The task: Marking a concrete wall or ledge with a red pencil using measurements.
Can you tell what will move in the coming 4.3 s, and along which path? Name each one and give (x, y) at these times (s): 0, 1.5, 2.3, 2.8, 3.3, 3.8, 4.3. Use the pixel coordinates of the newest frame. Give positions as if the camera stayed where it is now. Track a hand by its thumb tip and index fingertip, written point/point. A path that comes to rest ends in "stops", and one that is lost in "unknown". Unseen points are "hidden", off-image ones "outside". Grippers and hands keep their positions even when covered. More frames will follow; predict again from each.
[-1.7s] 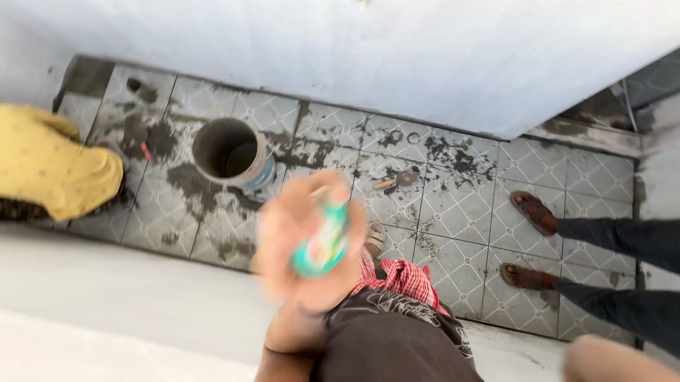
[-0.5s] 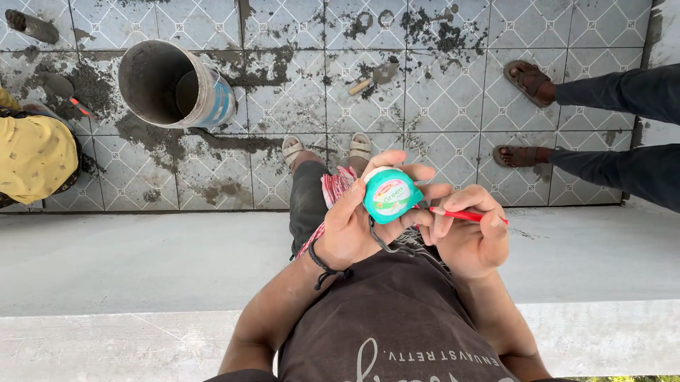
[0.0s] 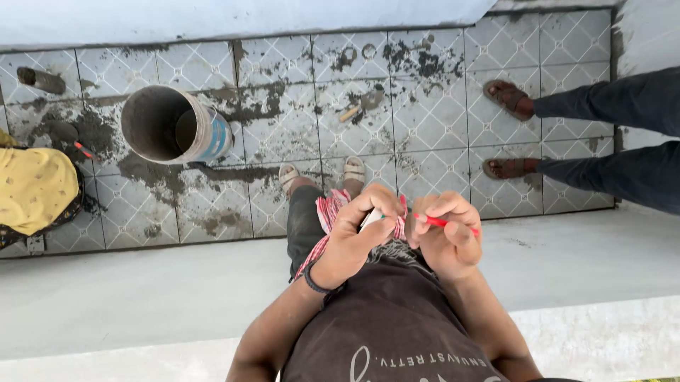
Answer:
green and white tape measure: (373, 221) (372, 230) (363, 238) (359, 235) (359, 239) (338, 224) (351, 207)
red pencil: (444, 224) (418, 228) (417, 229) (412, 226) (413, 232) (368, 239) (397, 219)
left hand: (389, 222)/(390, 222) (410, 243)/(408, 239) (394, 238)/(390, 231) (391, 236)/(386, 229) (391, 237)/(387, 230) (358, 231)/(351, 227) (348, 213)/(351, 208)
right hand: (454, 228)/(433, 217) (427, 201)/(393, 213) (408, 237)/(410, 222) (405, 235)/(404, 221) (412, 237)/(408, 226) (391, 232)/(389, 245) (407, 228)/(398, 220)

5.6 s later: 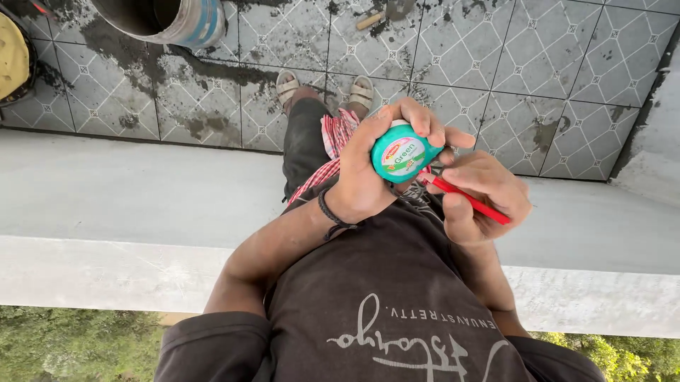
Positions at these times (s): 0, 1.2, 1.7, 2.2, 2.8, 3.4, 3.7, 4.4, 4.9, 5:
green and white tape measure: (401, 154) (392, 153) (390, 156) (390, 156) (391, 157) (388, 154) (387, 154) (381, 148) stops
red pencil: (464, 197) (445, 201) (443, 200) (439, 201) (441, 198) (444, 196) (443, 196) (440, 187) (437, 185) (434, 184)
left hand: (385, 107)/(415, 144) (374, 101)/(415, 144) (376, 104)/(415, 148) (375, 106)/(413, 148) (375, 108)/(413, 148) (376, 104)/(413, 145) (374, 102)/(413, 143) (372, 101)/(407, 139) (369, 103)/(403, 133) (369, 104)/(404, 131)
right hand: (455, 195)/(453, 177) (415, 176)/(426, 177) (413, 178)/(424, 177) (408, 179)/(422, 176) (410, 179)/(423, 175) (413, 177)/(423, 174) (414, 175)/(422, 173) (415, 168)/(422, 166) (408, 165)/(417, 163) (409, 164)/(418, 164)

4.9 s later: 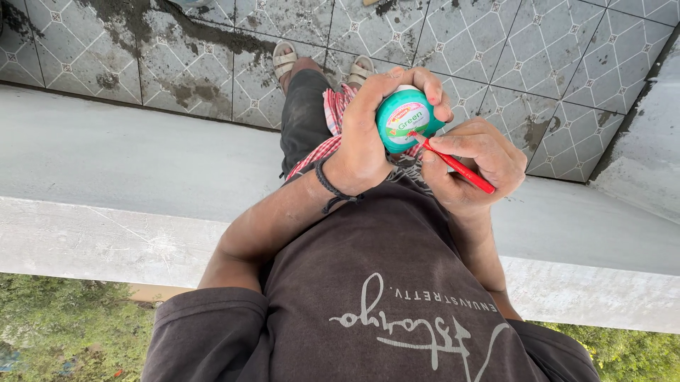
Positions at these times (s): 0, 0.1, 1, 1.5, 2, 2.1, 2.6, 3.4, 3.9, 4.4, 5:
green and white tape measure: (407, 120) (408, 116) (398, 114) (400, 112) (359, 62) (339, 54) (23, 60) outside outside stops
red pencil: (455, 164) (452, 163) (448, 156) (448, 156) (455, 93) (429, 65) outside (4, 99) (54, 166) (0, 124) outside
left hand: (395, 69)/(427, 106) (394, 70)/(428, 103) (384, 62)/(417, 99) (386, 61)/(419, 99) (324, 30)/(360, 26) (312, 29)/(329, 20) (16, 51)/outside unknown
right hand: (425, 142)/(437, 140) (426, 141)/(437, 141) (421, 134)/(430, 133) (419, 137)/(429, 134) (436, 87)/(432, 85) (410, 65)/(405, 57) outside (16, 117)/(42, 120) (77, 166)/(69, 143) outside outside

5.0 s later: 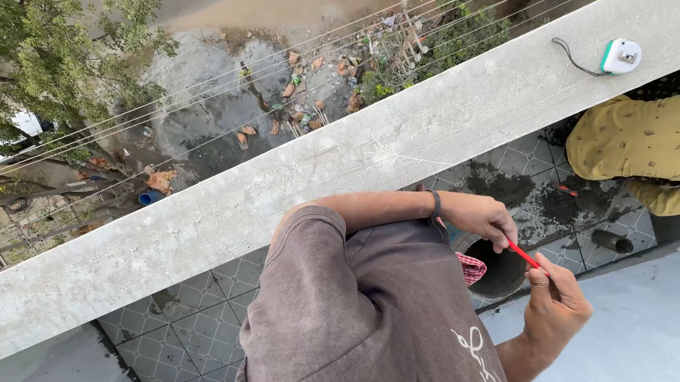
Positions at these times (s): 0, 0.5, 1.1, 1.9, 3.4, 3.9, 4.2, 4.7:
red pencil: (524, 256) (523, 283) (518, 301) (506, 304) (500, 327) (468, 267) (455, 220) (455, 195)
left hand: (503, 245)/(511, 248) (512, 284)/(517, 293) (513, 292)/(496, 301) (500, 292)/(482, 298) (508, 310)/(506, 315) (478, 201)/(461, 192) (461, 183)/(444, 177) (453, 187)/(444, 176)
right hand: (531, 264)/(540, 257) (534, 284)/(530, 277) (516, 308)/(526, 308) (503, 311)/(509, 302) (477, 311)/(474, 339) (445, 262)/(460, 289) (434, 229)/(452, 247) (439, 203)/(458, 215)

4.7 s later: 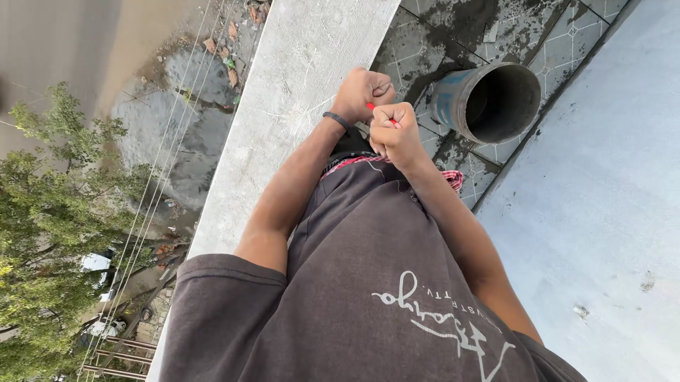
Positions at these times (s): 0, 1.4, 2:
red pencil: (384, 116) (415, 161) (356, 116)
right hand: (376, 135)/(400, 134) (368, 217)/(397, 195) (337, 126)/(354, 133)

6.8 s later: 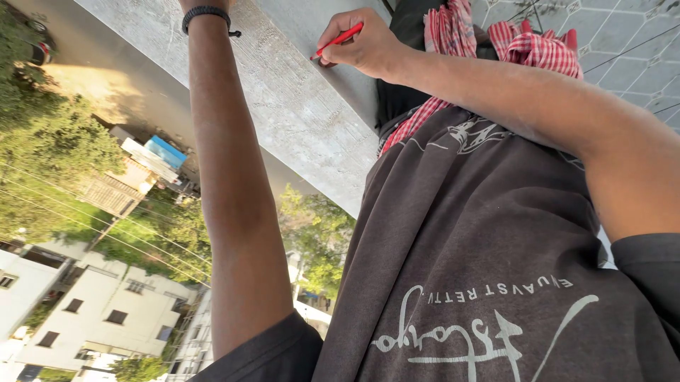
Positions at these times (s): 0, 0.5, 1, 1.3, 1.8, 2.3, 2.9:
right hand: (322, 52)/(321, 52) (323, 48)/(320, 48) (325, 42)/(323, 44) (324, 45)/(321, 45) (326, 41)/(323, 43) stops

